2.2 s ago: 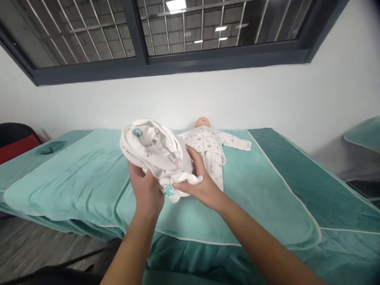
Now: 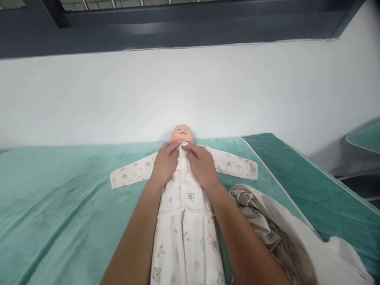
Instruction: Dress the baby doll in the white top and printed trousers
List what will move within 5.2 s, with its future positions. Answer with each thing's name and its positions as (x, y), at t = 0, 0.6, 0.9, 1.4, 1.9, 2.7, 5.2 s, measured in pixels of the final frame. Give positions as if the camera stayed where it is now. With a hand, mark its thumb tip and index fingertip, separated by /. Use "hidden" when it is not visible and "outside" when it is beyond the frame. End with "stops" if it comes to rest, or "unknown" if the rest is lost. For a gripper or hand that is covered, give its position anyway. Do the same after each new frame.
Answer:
white printed baby top: (185, 178) (184, 179) (186, 180) (185, 181) (186, 180) (187, 180) (195, 180)
left hand: (177, 149)/(185, 144) (175, 152)/(183, 149) (175, 158)/(182, 154) (175, 160)/(185, 155) (174, 160)/(186, 158) (176, 160)/(186, 162) (181, 178)/(186, 177)
right hand: (191, 152)/(181, 149) (193, 153)/(187, 149) (196, 156)/(187, 157) (193, 156)/(185, 157) (191, 155)/(184, 155) (196, 157)/(189, 156) unknown

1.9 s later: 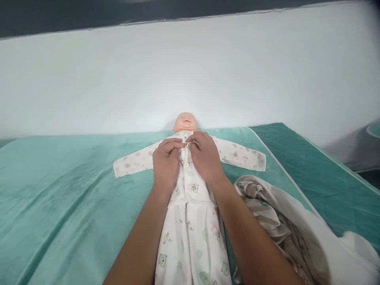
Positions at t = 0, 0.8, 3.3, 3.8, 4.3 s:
white printed baby top: (188, 170) (188, 172) (196, 176) (190, 174) (190, 175)
left hand: (176, 149)/(188, 147) (178, 150)/(188, 151) (182, 168)/(189, 167) (179, 167)/(189, 166) (184, 172)/(189, 167)

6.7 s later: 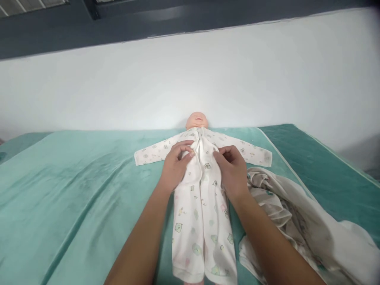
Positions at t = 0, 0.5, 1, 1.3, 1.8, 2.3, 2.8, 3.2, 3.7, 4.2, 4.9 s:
baby doll: (200, 169) (200, 169) (200, 169) (200, 169) (200, 169) (200, 169) (197, 166) (208, 163) (201, 170) stops
white printed baby top: (203, 155) (222, 155) (227, 161) (224, 165) (231, 161) (171, 167) (172, 169) (178, 167) (176, 171) (169, 169) (231, 166)
left hand: (192, 154)/(193, 154) (146, 150)/(145, 152) (142, 156)/(142, 157) (167, 141)/(168, 136) (165, 140)/(168, 141) (165, 143)/(167, 145) (160, 145)/(163, 143) (158, 151)/(161, 148) (165, 148)/(166, 145) (159, 151)/(161, 142) (226, 148)/(225, 147)
right hand: (214, 154)/(220, 157) (238, 161)/(242, 164) unknown

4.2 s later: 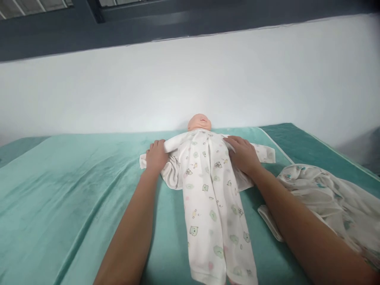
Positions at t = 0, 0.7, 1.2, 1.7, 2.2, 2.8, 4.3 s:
baby doll: (207, 166) (207, 166) (208, 165) (199, 161) (202, 161) stops
white printed baby top: (175, 169) (238, 164) (239, 155) (241, 156) (253, 154) (257, 172) (257, 172)
printed baby trousers: (215, 206) (215, 206) (215, 206) (215, 206) (215, 206) (215, 206) (208, 201)
left hand: (164, 151)/(165, 143) (231, 146)/(230, 145) (221, 147)/(224, 144) (208, 137)/(211, 132) (214, 141)/(216, 136) (188, 139)/(189, 137) (185, 143)/(180, 142)
right hand: (230, 145)/(224, 137) (234, 140)/(230, 139) (239, 141)/(234, 138) (248, 140)/(243, 135) (246, 135)/(239, 133) (230, 136)/(228, 134) unknown

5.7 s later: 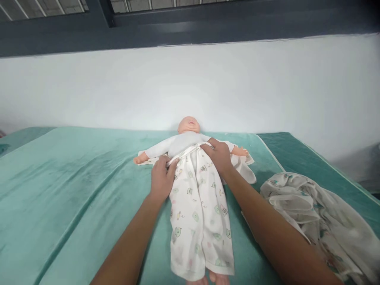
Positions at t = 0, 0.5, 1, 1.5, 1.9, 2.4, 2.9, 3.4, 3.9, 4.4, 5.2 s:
printed baby trousers: (200, 209) (201, 211) (198, 214) (197, 211) (195, 200) (196, 198) (197, 203) (199, 203) (199, 211) (196, 214) outside
left hand: (176, 160)/(171, 164) (182, 164)/(176, 170) (176, 164)/(173, 163) (174, 161)/(174, 162) (175, 156)/(175, 154) (176, 156)/(176, 154) (178, 176)/(176, 184) (191, 194)/(182, 186) (187, 195)/(181, 194) (193, 244)/(182, 223) outside
right hand: (202, 144)/(209, 151) (204, 151)/(215, 160) (207, 171)/(224, 181) (205, 180)/(210, 178) (204, 168)/(208, 171) (206, 165)/(209, 171) (213, 169)/(211, 171) (218, 178)/(216, 173) (213, 226)/(213, 203) (200, 247)/(210, 209) unknown

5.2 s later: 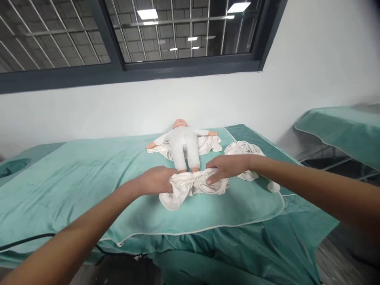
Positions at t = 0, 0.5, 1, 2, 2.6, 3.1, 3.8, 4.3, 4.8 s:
baby doll: (183, 140) (183, 140) (183, 140) (183, 140) (183, 140) (180, 138) (134, 144) (130, 146) (131, 145)
white printed baby top: (205, 144) (205, 144) (205, 144) (205, 144) (205, 144) (205, 144) (205, 144) (205, 144) (189, 150)
printed baby trousers: (193, 184) (194, 175) (200, 169) (178, 148) (164, 183) stops
left hand: (176, 190)/(178, 188) (178, 141)/(170, 134) unknown
right hand: (206, 183)/(215, 178) (193, 134)/(205, 133) (219, 116)/(225, 125) (188, 112)/(187, 111) (183, 133)/(186, 130) unknown

